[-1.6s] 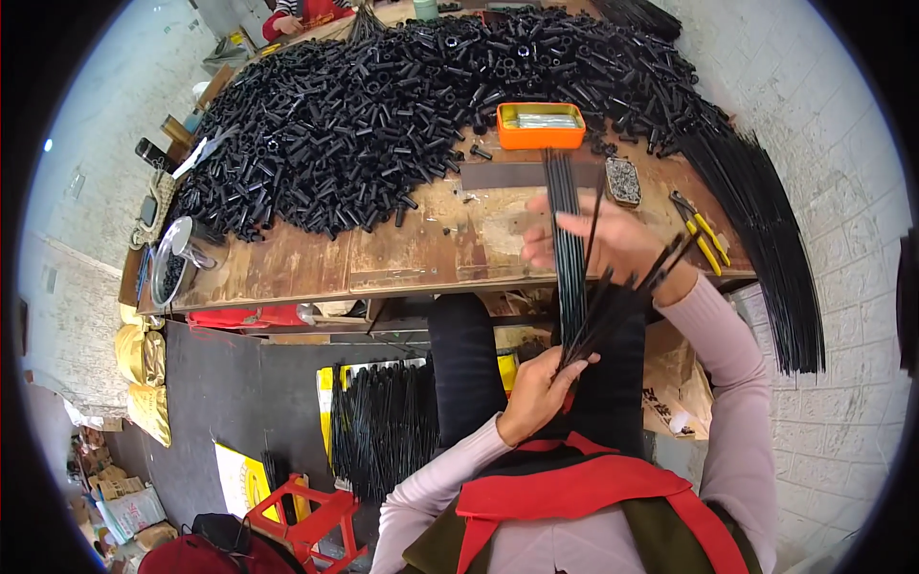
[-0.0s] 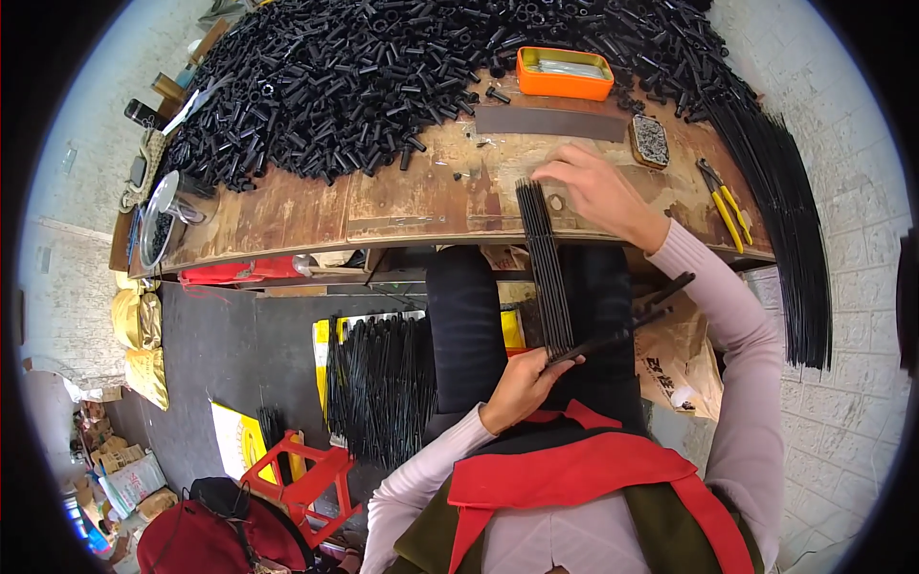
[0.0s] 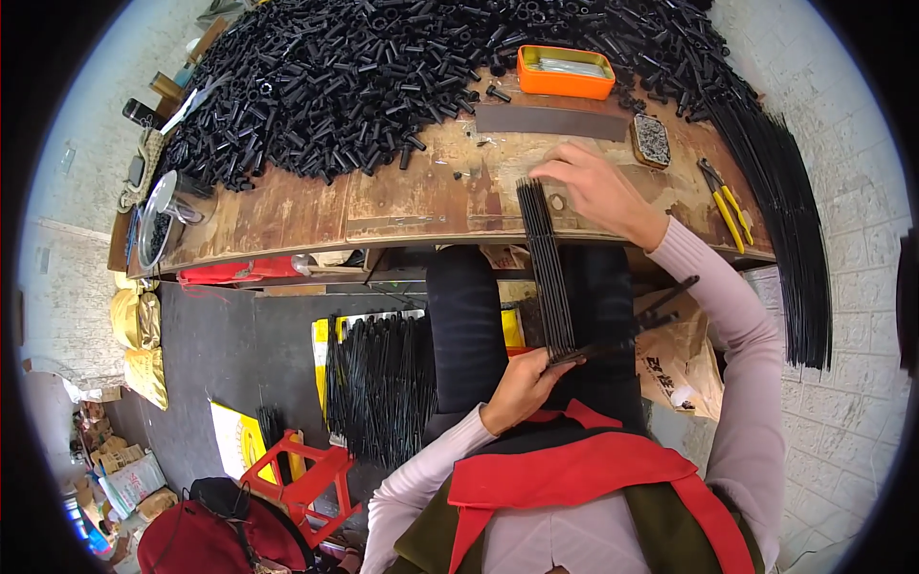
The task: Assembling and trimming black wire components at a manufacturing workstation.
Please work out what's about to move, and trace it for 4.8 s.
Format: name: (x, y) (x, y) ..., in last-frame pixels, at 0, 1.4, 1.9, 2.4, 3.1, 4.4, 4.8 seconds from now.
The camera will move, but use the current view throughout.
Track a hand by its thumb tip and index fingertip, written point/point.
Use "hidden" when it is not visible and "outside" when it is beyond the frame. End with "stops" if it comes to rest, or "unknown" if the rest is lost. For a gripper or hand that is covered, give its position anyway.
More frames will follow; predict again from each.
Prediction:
bundle of black umbrella ribs: (553, 309) (562, 309) (552, 303) (485, 299) (374, 287) (547, 259) (677, 284)
single black umbrella rib: hidden (578, 203) hidden hidden (590, 302) hidden hidden
left hand: (563, 366)/(575, 357) (577, 349)/(584, 340) (563, 341)/(570, 334) (512, 310)/(526, 301) (392, 284)/(417, 267) (598, 211)/(588, 144) (705, 282)/(695, 244)
right hand: (572, 182)/(545, 179) (575, 205)/(567, 224) unknown

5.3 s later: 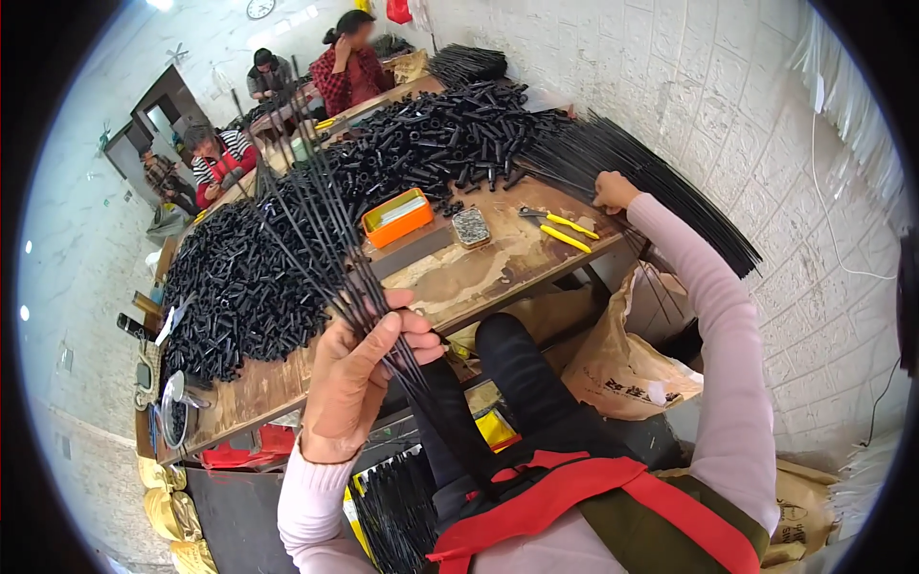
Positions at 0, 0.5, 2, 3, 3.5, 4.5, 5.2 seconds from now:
bundle of black umbrella ribs: (385, 333) (365, 305) (390, 311) (423, 327) (399, 315) (381, 298) (394, 330)
single black umbrella rib: (632, 244) (460, 159) hidden hidden hidden hidden hidden
left hand: (390, 316)/(406, 298) (371, 288)/(386, 270) (378, 321)/(422, 315) (393, 331)/(399, 322) (391, 323)/(389, 303) (410, 335)/(400, 294) (378, 293)/(380, 277)
right hand: (595, 208)/(601, 200) (464, 138)/(463, 137) (350, 255)/(334, 271) (421, 353)/(407, 350) (420, 353)/(403, 344) (413, 205)/(415, 204) (434, 277)/(378, 277)

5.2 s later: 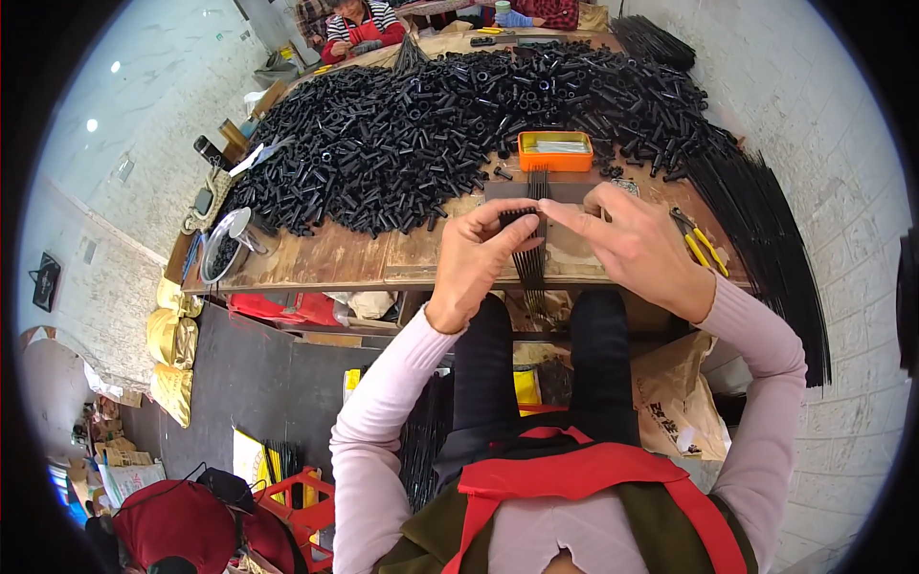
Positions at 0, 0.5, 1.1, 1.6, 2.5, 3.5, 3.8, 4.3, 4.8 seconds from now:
bundle of black umbrella ribs: (530, 265) (530, 269) (528, 264) (527, 265) (538, 246) stops
thin silver wire: (553, 205) (549, 212) (559, 208) (536, 217) (557, 260) (530, 299) (521, 300) (554, 278) (542, 265)
thin silver wire: hidden hidden hidden hidden (557, 146) (557, 174) (556, 174) (551, 173) (559, 172)
left hand: (532, 220)/(539, 204) (534, 224)/(543, 210) (531, 224)/(539, 207) (534, 232)/(543, 209) (544, 301)/(561, 255) (548, 297)/(561, 252) stops
right hand: (597, 233)/(549, 205) (595, 232)/(564, 207) (613, 223)/(589, 197) (599, 226)/(571, 209) (567, 146)/(566, 148) (580, 189)/(565, 175) (581, 189)/(563, 173) (565, 174)/(560, 168) (579, 172)/(576, 168)

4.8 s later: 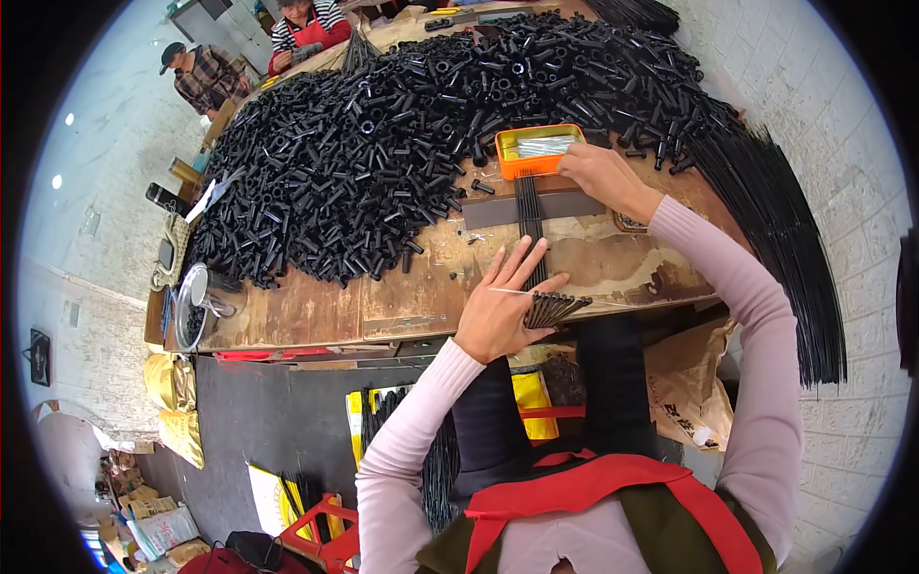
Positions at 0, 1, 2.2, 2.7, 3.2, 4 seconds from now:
bundle of black umbrella ribs: (537, 280) (533, 340) (536, 350) (537, 350) (537, 344) (608, 162)
thin silver wire: (540, 296) (534, 490) (537, 501) (536, 500) (539, 489) hidden
thin silver wire: (547, 174) hidden (532, 193) (526, 194) (519, 196) (556, 356)
left hand: (551, 332)/(568, 277) (517, 328)/(562, 293) (518, 331)/(564, 294) (516, 331)/(563, 293) (518, 329)/(566, 292) (537, 259)/(579, 278)
right hand: (571, 173)/(566, 167) (549, 136)/(548, 137) (566, 197)/(543, 188) (556, 194)/(536, 187) (551, 188)/(543, 176) (613, 132)/(581, 141)

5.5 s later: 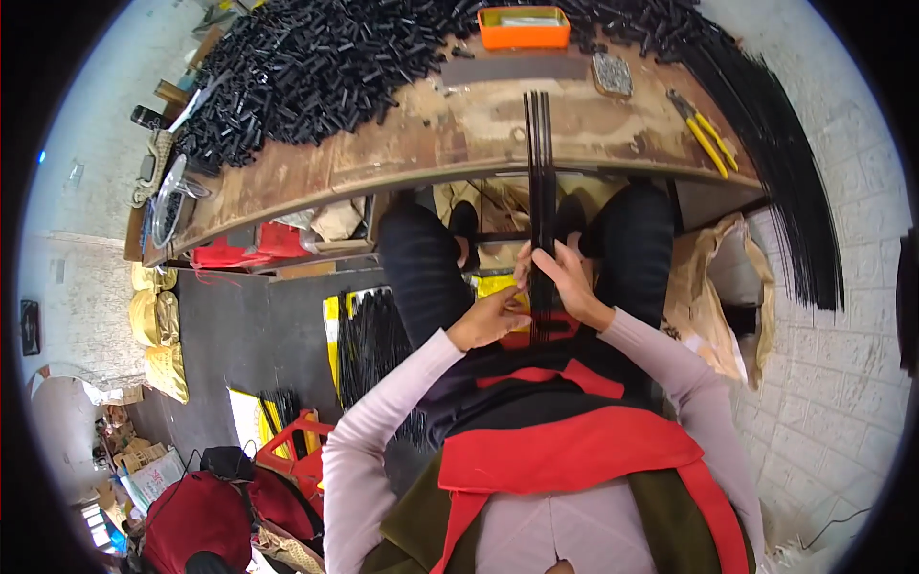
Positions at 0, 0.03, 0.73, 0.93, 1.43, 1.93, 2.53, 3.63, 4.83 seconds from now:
bundle of black umbrella ribs: (541, 244) (540, 238) (540, 211) (538, 208) (539, 207) (527, 215) (546, 356) (554, 369) (552, 366)
long black plastic runner sleeve: hidden hidden hidden hidden (443, 32) (468, 93) (380, 204) (442, 253) (447, 253)
short black plastic notch cap: hidden hidden hidden hidden hidden (494, 86) (415, 183) (484, 236) (493, 232)
left hand: (531, 321)/(534, 296) (527, 317)/(530, 293) (448, 26)/(443, 22) (453, 12)/(444, 8) (436, 49)/(446, 37) (497, 90)/(488, 82) (422, 177)/(431, 176) (474, 236)/(486, 232) (486, 237)/(483, 213)
right hand: (534, 248)/(525, 252) (535, 242)/(525, 242) (531, 218)/(525, 213) (530, 220)/(522, 214) (527, 209)/(520, 203) (559, 191)/(513, 208) (525, 297)/(516, 295) stops

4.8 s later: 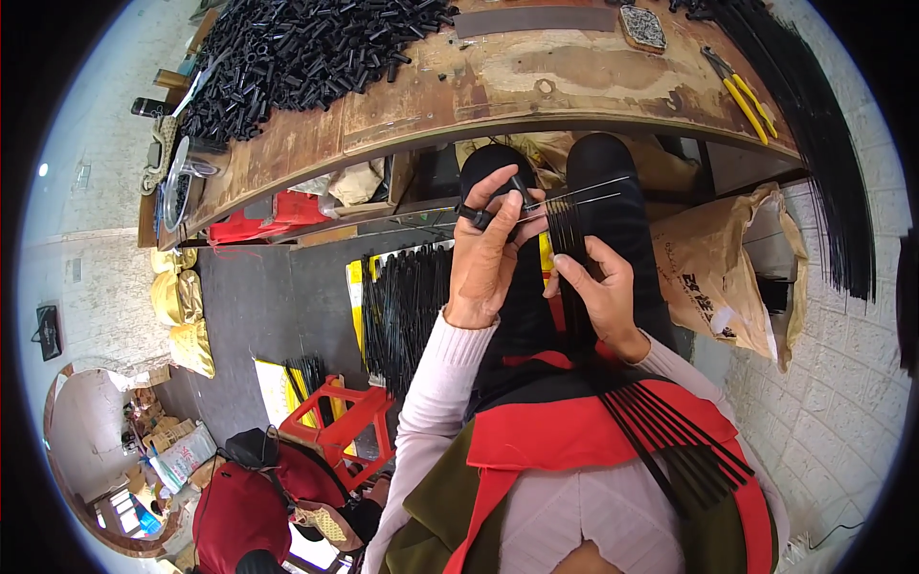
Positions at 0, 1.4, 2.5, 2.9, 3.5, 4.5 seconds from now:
long black plastic runner sleeve: (474, 215) (477, 218) (465, 229) (472, 232) (480, 230) (517, 162)
left hand: (516, 198)/(512, 171) (521, 203)/(528, 183) (520, 215)/(505, 200) (524, 219)/(511, 190) (524, 217)/(528, 192) (551, 183)/(575, 172)
right hand: (557, 261)/(554, 255) (556, 262)/(552, 256) (549, 261)/(545, 252) (553, 247)/(547, 238) (556, 252)/(545, 244) (554, 253)/(535, 228)

